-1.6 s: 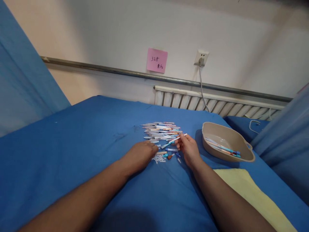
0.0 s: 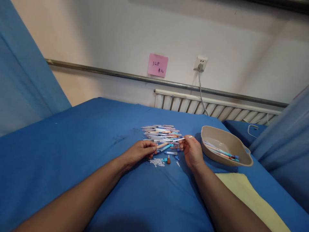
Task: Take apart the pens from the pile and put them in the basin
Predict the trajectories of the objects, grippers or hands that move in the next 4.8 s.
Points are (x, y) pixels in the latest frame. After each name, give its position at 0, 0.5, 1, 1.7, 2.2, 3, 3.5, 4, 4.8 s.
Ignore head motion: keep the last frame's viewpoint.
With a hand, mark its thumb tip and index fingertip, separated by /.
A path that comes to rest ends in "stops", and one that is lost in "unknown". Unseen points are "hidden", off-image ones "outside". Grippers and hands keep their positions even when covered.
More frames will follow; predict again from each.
white pen refill with dark tip: (181, 139) (176, 143) (176, 143) (176, 143) (172, 145) (171, 146) (174, 144) stops
beige pen barrel: (161, 146) (163, 148) (163, 151) (159, 157) stops
left hand: (159, 149)/(158, 151) (160, 149)/(159, 157) (161, 151)/(160, 157) (153, 154)/(156, 152) (150, 164)/(150, 168) (149, 163)/(149, 165) (155, 154)/(155, 157) (161, 154)/(156, 154) (161, 155)/(156, 155)
right hand: (185, 136)/(184, 139) (175, 142)/(173, 144) (171, 143)/(165, 147) (180, 138)/(180, 141) (176, 141)/(174, 143) (173, 143)/(172, 145) (177, 140)/(175, 143) stops

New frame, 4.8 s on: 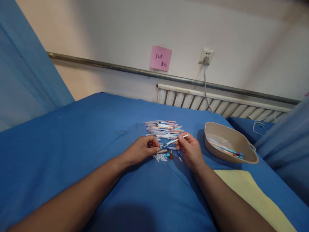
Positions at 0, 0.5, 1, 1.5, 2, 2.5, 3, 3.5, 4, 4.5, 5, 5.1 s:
beige pen barrel: (162, 151) (162, 151) (162, 151) (162, 151) (162, 151) (162, 151) (162, 151) (161, 147) (161, 142) stops
left hand: (163, 150)/(159, 150) (163, 149)/(158, 149) (164, 148)/(161, 148) (160, 151)/(160, 152) (158, 150)/(157, 153) (157, 151)/(159, 152) (161, 150)/(161, 152) (160, 144)/(163, 143) (160, 145)/(164, 144) stops
right hand: (180, 136)/(178, 139) (174, 140)/(175, 143) (173, 139)/(172, 145) (178, 135)/(177, 139) (178, 134)/(177, 138) (178, 135)/(177, 139) (178, 136)/(177, 140) (182, 133)/(180, 137) (182, 133)/(181, 137) (182, 133)/(180, 137) stops

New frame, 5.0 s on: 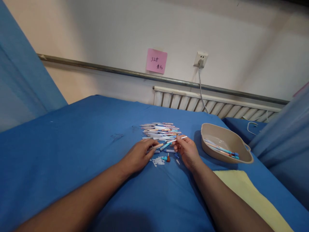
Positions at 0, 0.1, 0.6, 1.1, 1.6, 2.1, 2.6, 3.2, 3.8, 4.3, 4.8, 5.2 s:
white pen refill with dark tip: (176, 139) (175, 140) (169, 145) hidden hidden hidden hidden hidden hidden hidden hidden hidden
beige pen barrel: (157, 146) (157, 147) (163, 151) (164, 148) (158, 144) (161, 145) (164, 147) (163, 148) (161, 149) (159, 149) (155, 148) (161, 151)
lavender upper pen barrel: (170, 151) (170, 151) (170, 151) (170, 151) (169, 151) (176, 142) (173, 141) (174, 142) (173, 147) stops
left hand: (157, 148)/(162, 148) (158, 149)/(162, 148) (165, 155)/(166, 156) (163, 151)/(163, 154) (161, 144)/(161, 148) (162, 146)/(161, 150) (163, 149)/(162, 155) (163, 150)/(163, 153) (162, 144)/(163, 147) (160, 144)/(159, 149) (162, 151)/(159, 142) (162, 152)/(162, 150)
right hand: (177, 136)/(177, 140) (177, 137)/(176, 141) (171, 141)/(170, 144) (172, 141)/(172, 145) (173, 151)/(171, 151) (173, 142)/(174, 136) (179, 136)/(180, 134) (171, 144)/(174, 141) (166, 149)/(167, 146) (166, 149)/(167, 147) (166, 149)/(167, 146) (165, 152)/(168, 141)

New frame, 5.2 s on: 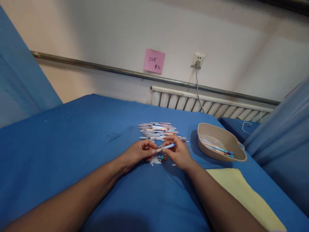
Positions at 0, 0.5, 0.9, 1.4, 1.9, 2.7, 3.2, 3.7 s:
beige pen barrel: (157, 150) (154, 149) (151, 148) (153, 148) hidden hidden hidden hidden
lavender upper pen barrel: (168, 146) (160, 138) (158, 138) (160, 142) (162, 144) (163, 145) stops
brown pen topper: (165, 158) (165, 158) (166, 156) (174, 134) (174, 135) (173, 136) (173, 136) (173, 139)
left hand: (159, 152)/(158, 150) (160, 151)/(157, 151) (156, 148)/(158, 148) (156, 145)/(156, 150) (158, 148)/(159, 151) (159, 151)/(159, 153) (161, 153)/(159, 154) (162, 153)/(160, 155)
right hand: (162, 151)/(165, 140) (172, 140)/(174, 142) (166, 161)/(164, 158) (179, 134)/(175, 135) (179, 134)/(174, 136) (175, 136)/(172, 139) (175, 135)/(172, 137) (178, 134)/(172, 139)

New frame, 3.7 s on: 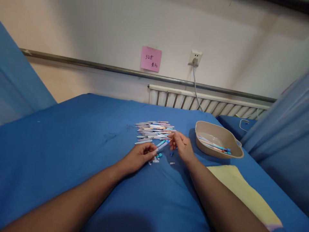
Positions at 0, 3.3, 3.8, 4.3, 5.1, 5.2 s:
brown pen topper: (170, 138) (231, 153) stops
left hand: (159, 153)/(157, 154) (213, 130)/(213, 131) (149, 139)/(147, 139) (147, 146)/(149, 147) (141, 142)/(145, 140) (143, 142)/(147, 140)

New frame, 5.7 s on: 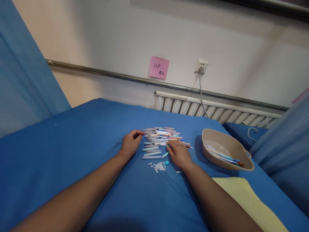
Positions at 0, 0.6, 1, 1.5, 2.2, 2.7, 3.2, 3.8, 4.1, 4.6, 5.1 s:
left hand: (143, 136)/(144, 134) (147, 142)/(150, 142) (152, 148)/(155, 145) (156, 153)/(158, 151) (154, 160)/(155, 158) (152, 153)/(152, 151) (148, 147)/(148, 148) stops
right hand: (169, 147)/(166, 144) (169, 153)/(168, 151) (169, 151)/(168, 151) (165, 154)/(164, 155) (169, 148)/(168, 150) (167, 153)/(166, 154) (168, 152)/(167, 153) (170, 149)/(168, 150) (170, 141)/(167, 139) (168, 142)/(165, 141) (168, 142)/(166, 142)

